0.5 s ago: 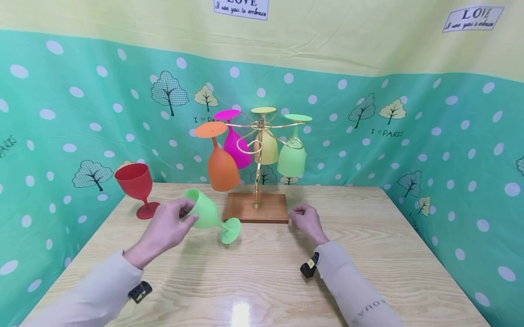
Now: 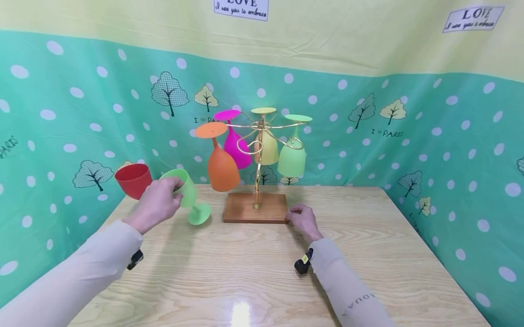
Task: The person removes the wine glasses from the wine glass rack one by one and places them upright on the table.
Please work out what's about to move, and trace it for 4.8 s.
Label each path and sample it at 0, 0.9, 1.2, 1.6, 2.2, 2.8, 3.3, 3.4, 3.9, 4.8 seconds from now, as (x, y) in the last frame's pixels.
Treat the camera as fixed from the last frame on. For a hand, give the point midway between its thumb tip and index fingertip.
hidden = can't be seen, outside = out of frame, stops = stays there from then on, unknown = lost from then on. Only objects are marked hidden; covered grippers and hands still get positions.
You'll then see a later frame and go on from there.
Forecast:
light green plastic wine glass: (185, 194) (174, 188) (175, 188) (175, 188) (170, 187) stops
left hand: (177, 193) (170, 185) (169, 185) (169, 185) (174, 176) (190, 194) (212, 210) (213, 210) (220, 213) (222, 215)
right hand: (285, 214) (284, 214) (283, 215) (283, 214) (283, 215) (283, 214) (283, 214) (283, 214) (283, 214) (309, 174)

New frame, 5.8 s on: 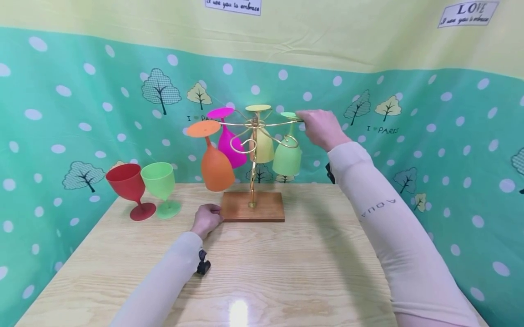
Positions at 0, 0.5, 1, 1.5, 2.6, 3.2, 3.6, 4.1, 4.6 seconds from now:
light green plastic wine glass: (288, 151) (292, 153) (290, 150) (287, 149) (310, 161) (299, 188) (290, 201) (278, 209) (265, 217)
left hand: (216, 216) (217, 215) (217, 215) (217, 215) (217, 215) (217, 215) (218, 213) (241, 227) (250, 227)
right hand: (300, 120) (301, 118) (294, 110) (290, 112) (319, 121) (319, 151) (315, 169) (308, 186) (297, 199)

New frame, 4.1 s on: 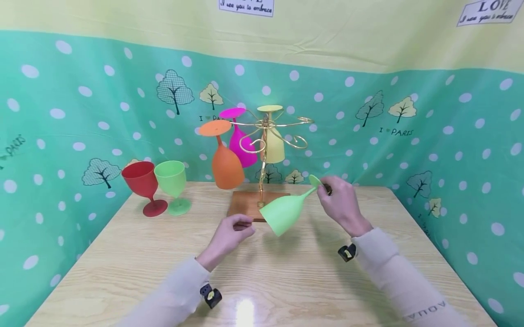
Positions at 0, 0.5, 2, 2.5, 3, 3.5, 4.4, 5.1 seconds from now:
light green plastic wine glass: (287, 210) (274, 217) (205, 217) (175, 203) (158, 203) (152, 203) (153, 203) (138, 192)
left hand: (250, 226) (259, 227) (188, 221) (163, 206) (147, 204) (141, 202) (142, 199) (184, 151)
right hand: (317, 187) (307, 200) (289, 209) stops

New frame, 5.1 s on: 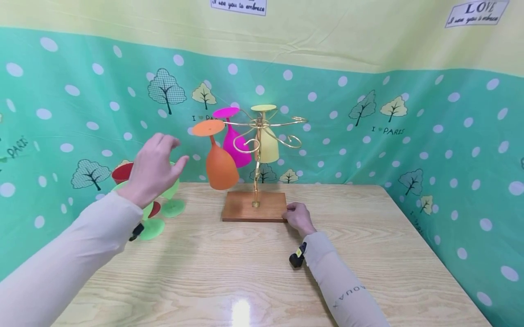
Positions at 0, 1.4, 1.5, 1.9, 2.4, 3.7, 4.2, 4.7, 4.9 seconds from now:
orange plastic wine glass: (220, 163) (220, 161) (226, 161) (232, 169) (219, 178) (234, 213) (245, 215) (257, 216) (263, 212)
left hand: (177, 152) (210, 119) (215, 119) (217, 124) (199, 131) (192, 191) (211, 210) (227, 222) (231, 221)
right hand: (282, 212) (283, 211) (283, 211) (282, 212) (282, 212) (270, 218) (255, 239) (262, 234) (269, 229)

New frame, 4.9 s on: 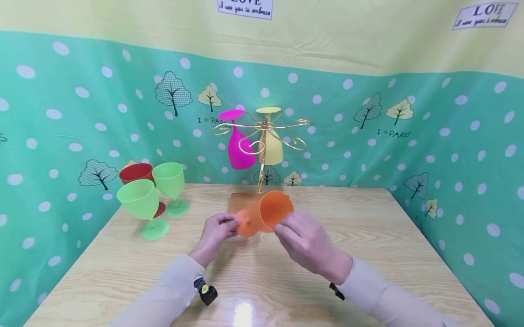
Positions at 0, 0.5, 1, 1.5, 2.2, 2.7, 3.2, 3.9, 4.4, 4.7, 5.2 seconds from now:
orange plastic wine glass: (267, 213) (309, 188) (340, 174) (359, 176) (364, 179) (361, 181) (361, 182) (366, 180) stops
left hand: (235, 222) (228, 216) stops
right hand: (273, 230) (313, 200) (341, 178) (362, 172) (369, 176) (367, 179) (367, 179) (340, 179) (314, 197) (306, 203) (296, 210)

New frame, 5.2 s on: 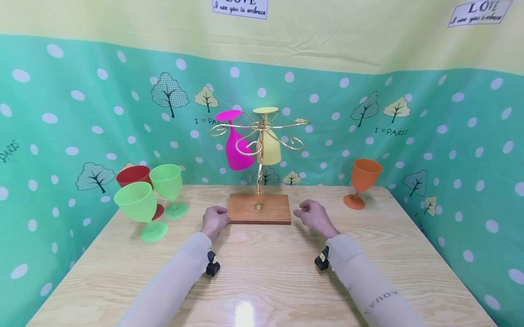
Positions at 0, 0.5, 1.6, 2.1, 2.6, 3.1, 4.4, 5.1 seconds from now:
magenta plastic wine glass: (238, 146) (238, 146) (238, 146) (237, 146) (232, 149) (226, 150) (222, 148) (230, 150)
left hand: (224, 216) (224, 216) (207, 110) (210, 109) (213, 115) (208, 118) (205, 112) (212, 112)
right hand: (295, 209) (289, 212) (286, 215) stops

